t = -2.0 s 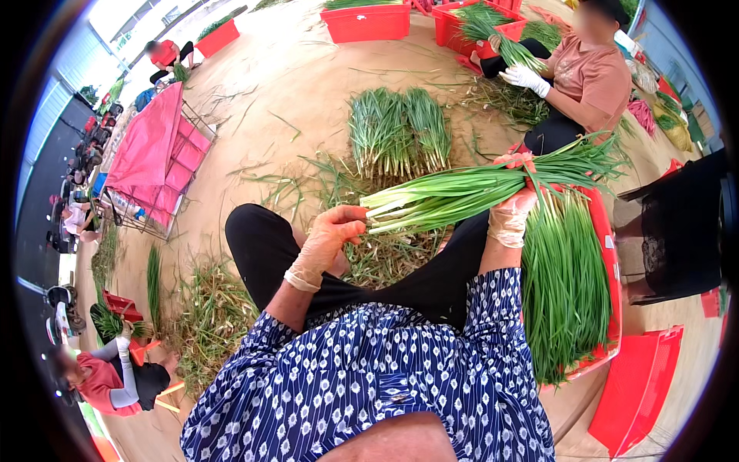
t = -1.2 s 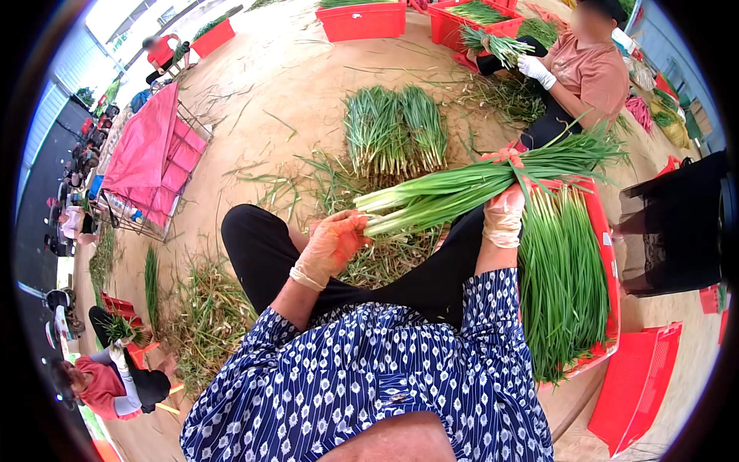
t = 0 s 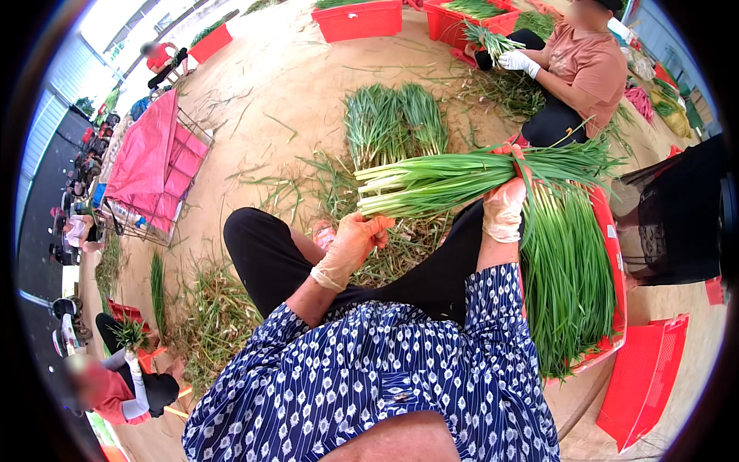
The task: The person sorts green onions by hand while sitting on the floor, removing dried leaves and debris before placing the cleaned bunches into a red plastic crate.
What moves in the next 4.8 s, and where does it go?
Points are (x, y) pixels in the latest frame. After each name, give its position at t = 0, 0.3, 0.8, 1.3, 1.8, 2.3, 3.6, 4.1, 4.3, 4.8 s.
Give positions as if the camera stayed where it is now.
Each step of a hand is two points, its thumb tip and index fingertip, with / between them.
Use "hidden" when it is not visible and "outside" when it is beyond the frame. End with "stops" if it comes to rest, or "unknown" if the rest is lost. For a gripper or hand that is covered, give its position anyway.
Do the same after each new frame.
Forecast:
bunch of green onions: (476, 174) (480, 175) (479, 178) (474, 179) (472, 177) (467, 179) (462, 183) (474, 179) (469, 179) (491, 168)
left hand: (385, 217)/(389, 220) (343, 212)/(350, 217) (370, 224)/(366, 217) (367, 204)/(380, 198) (376, 208)/(385, 204) (373, 206)/(381, 201) (383, 208)/(387, 199) (337, 197)/(343, 189) (385, 207)/(390, 192) (350, 232)/(347, 221)
right hand: (519, 149)/(513, 147) (524, 154)/(521, 146) (516, 152)/(511, 147) (513, 153)/(507, 144) (500, 148)/(497, 143) (504, 149)/(498, 144) (508, 151)/(502, 149) (515, 156)/(511, 150) (514, 151)/(509, 144) (493, 148)/(492, 141)

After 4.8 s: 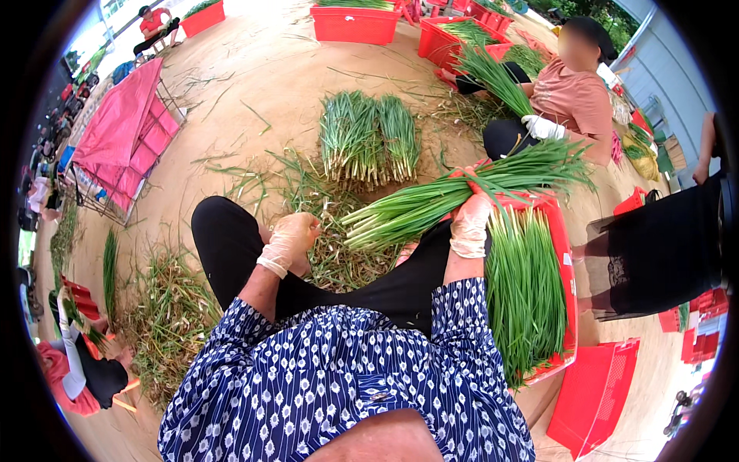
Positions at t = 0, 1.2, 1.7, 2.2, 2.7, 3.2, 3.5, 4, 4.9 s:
bunch of green onions: (464, 189) (431, 182) (428, 185) (433, 176) (385, 169) (342, 186) (347, 181) (368, 183) (414, 211)
left hand: (317, 234)/(316, 222) (394, 207)/(396, 200) (388, 212)/(384, 213) (378, 178)/(375, 183) (392, 219)/(386, 191) (341, 178)/(353, 177) (346, 171)/(356, 172) (336, 157)/(331, 161) (296, 160)/(298, 153)
right hand: (470, 171)/(469, 164) (414, 178)/(412, 175) (410, 179)/(407, 173) (410, 179)/(412, 172) (400, 160)/(400, 149) (352, 253)/(351, 224) (361, 251)/(345, 231) (388, 265)/(372, 239) (461, 313)/(452, 290)

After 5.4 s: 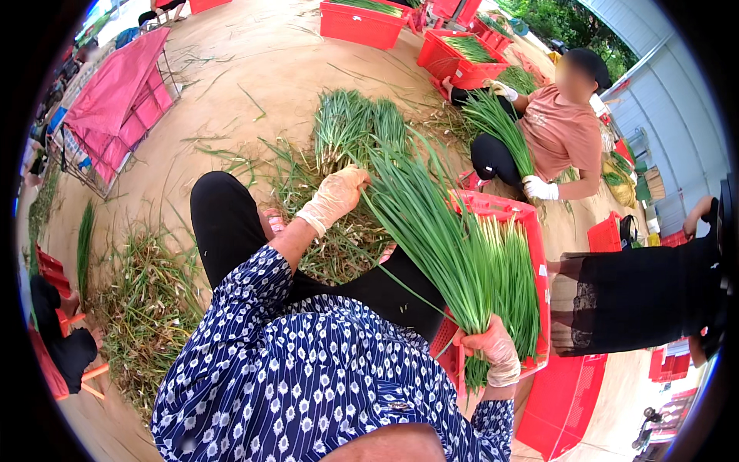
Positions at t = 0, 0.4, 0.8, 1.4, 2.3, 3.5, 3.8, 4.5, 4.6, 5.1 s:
bunch of green onions: (436, 245) (437, 242) (449, 225) (387, 196) (387, 189) (395, 190) (384, 184) (439, 221) (446, 228) (448, 253)
thin yellowed onion leaf: hidden hidden hidden hidden (399, 169) (298, 144) hidden hidden hidden hidden
left hand: (359, 185)/(370, 179) (325, 176)/(332, 175) (328, 179)/(330, 174) (387, 221)/(393, 220) (381, 220)/(374, 220) (319, 212)/(315, 202) (349, 168)/(346, 159) (368, 177)/(378, 189) (377, 185)/(382, 193) (376, 221)/(377, 224)
right hand: (464, 341)/(458, 321) (442, 325)/(447, 298) (441, 304)/(444, 284) (393, 279)/(381, 246) (364, 248)/(366, 233) (381, 246)/(375, 231) (382, 268)/(378, 247) (459, 316)/(449, 300) (462, 326)/(451, 300) (458, 344)/(454, 329)

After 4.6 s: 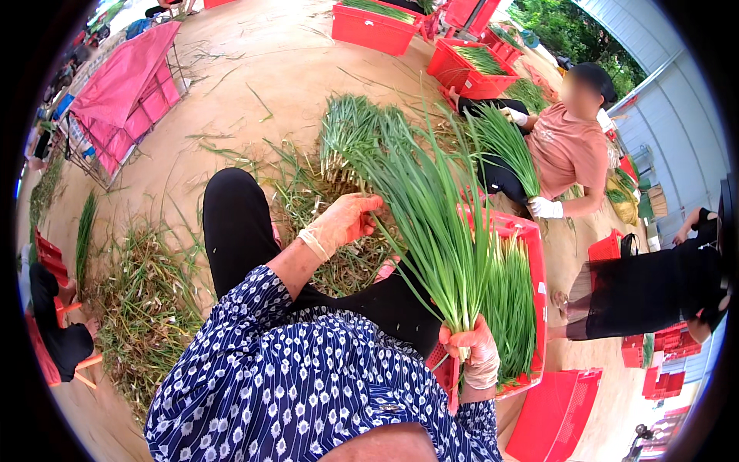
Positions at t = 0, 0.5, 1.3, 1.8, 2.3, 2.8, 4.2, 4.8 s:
bunch of green onions: (443, 240) (445, 266) (452, 269) (445, 261) (436, 261) (436, 256) (429, 250) (424, 235)
left hand: (376, 193)/(382, 202) (375, 230)/(375, 232) (380, 305)/(380, 303) (394, 284)/(402, 271) (424, 314)/(417, 301) (422, 292)/(418, 286) (399, 262)/(395, 266) (416, 279)/(410, 263)
right hand: (455, 340)/(445, 313) (450, 358)/(447, 342) (442, 352)/(445, 327) (431, 337)/(433, 313) (418, 343)/(423, 316) (410, 335)/(421, 310) (414, 320)/(419, 298) (413, 317)/(421, 294)

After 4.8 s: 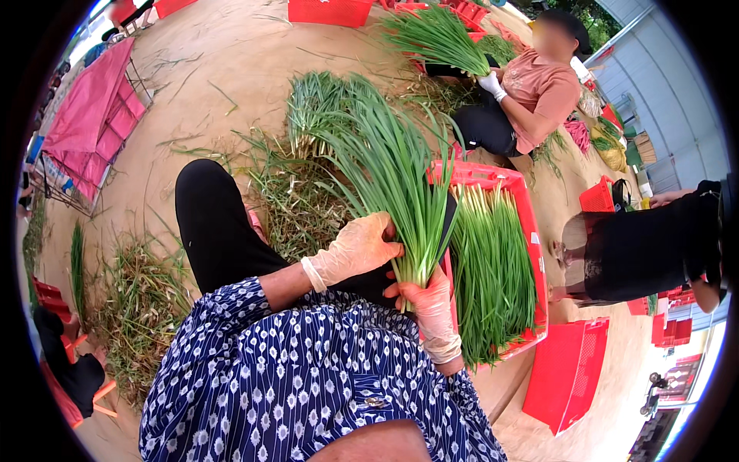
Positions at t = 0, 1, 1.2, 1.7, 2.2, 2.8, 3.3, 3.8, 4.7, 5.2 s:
bunch of green onions: (398, 196) (420, 257) (419, 257) (415, 257) (408, 262) (407, 264) (411, 270) stops
left hand: (398, 243)/(389, 228) (304, 134)/(303, 135) (346, 153)/(346, 151) (373, 159)/(376, 164) (382, 158)/(381, 155) (364, 152)/(378, 147) (364, 157)/(376, 156) (374, 147)/(388, 148) (378, 155)/(380, 160) (363, 182)/(369, 174)
right hand: (399, 284)/(404, 258) (479, 348)/(473, 328) (478, 348)/(474, 329) (473, 347)/(468, 327) (472, 350)/(467, 331) (471, 354)/(465, 340) (470, 362)/(464, 347) (469, 363)/(464, 348) (465, 356)/(461, 339) (465, 358)/(460, 341)

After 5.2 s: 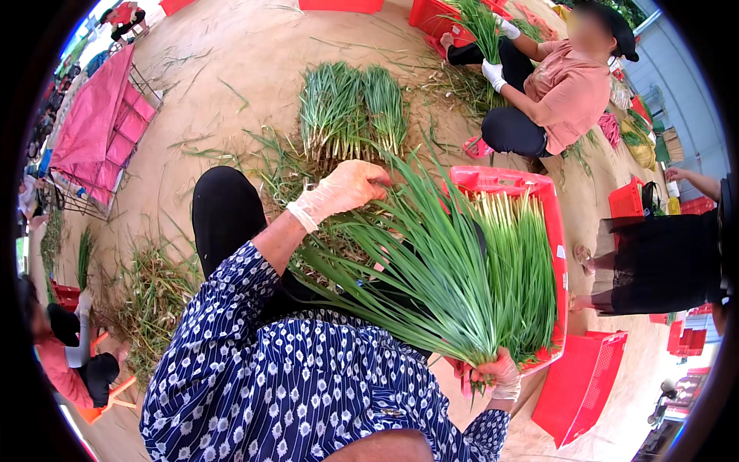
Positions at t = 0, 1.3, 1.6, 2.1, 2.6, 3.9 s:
left hand: (381, 192)/(388, 181) (369, 160)/(369, 163) (354, 160)/(358, 147) (356, 141)/(367, 142) (377, 138)/(383, 139) (387, 144)/(381, 146)

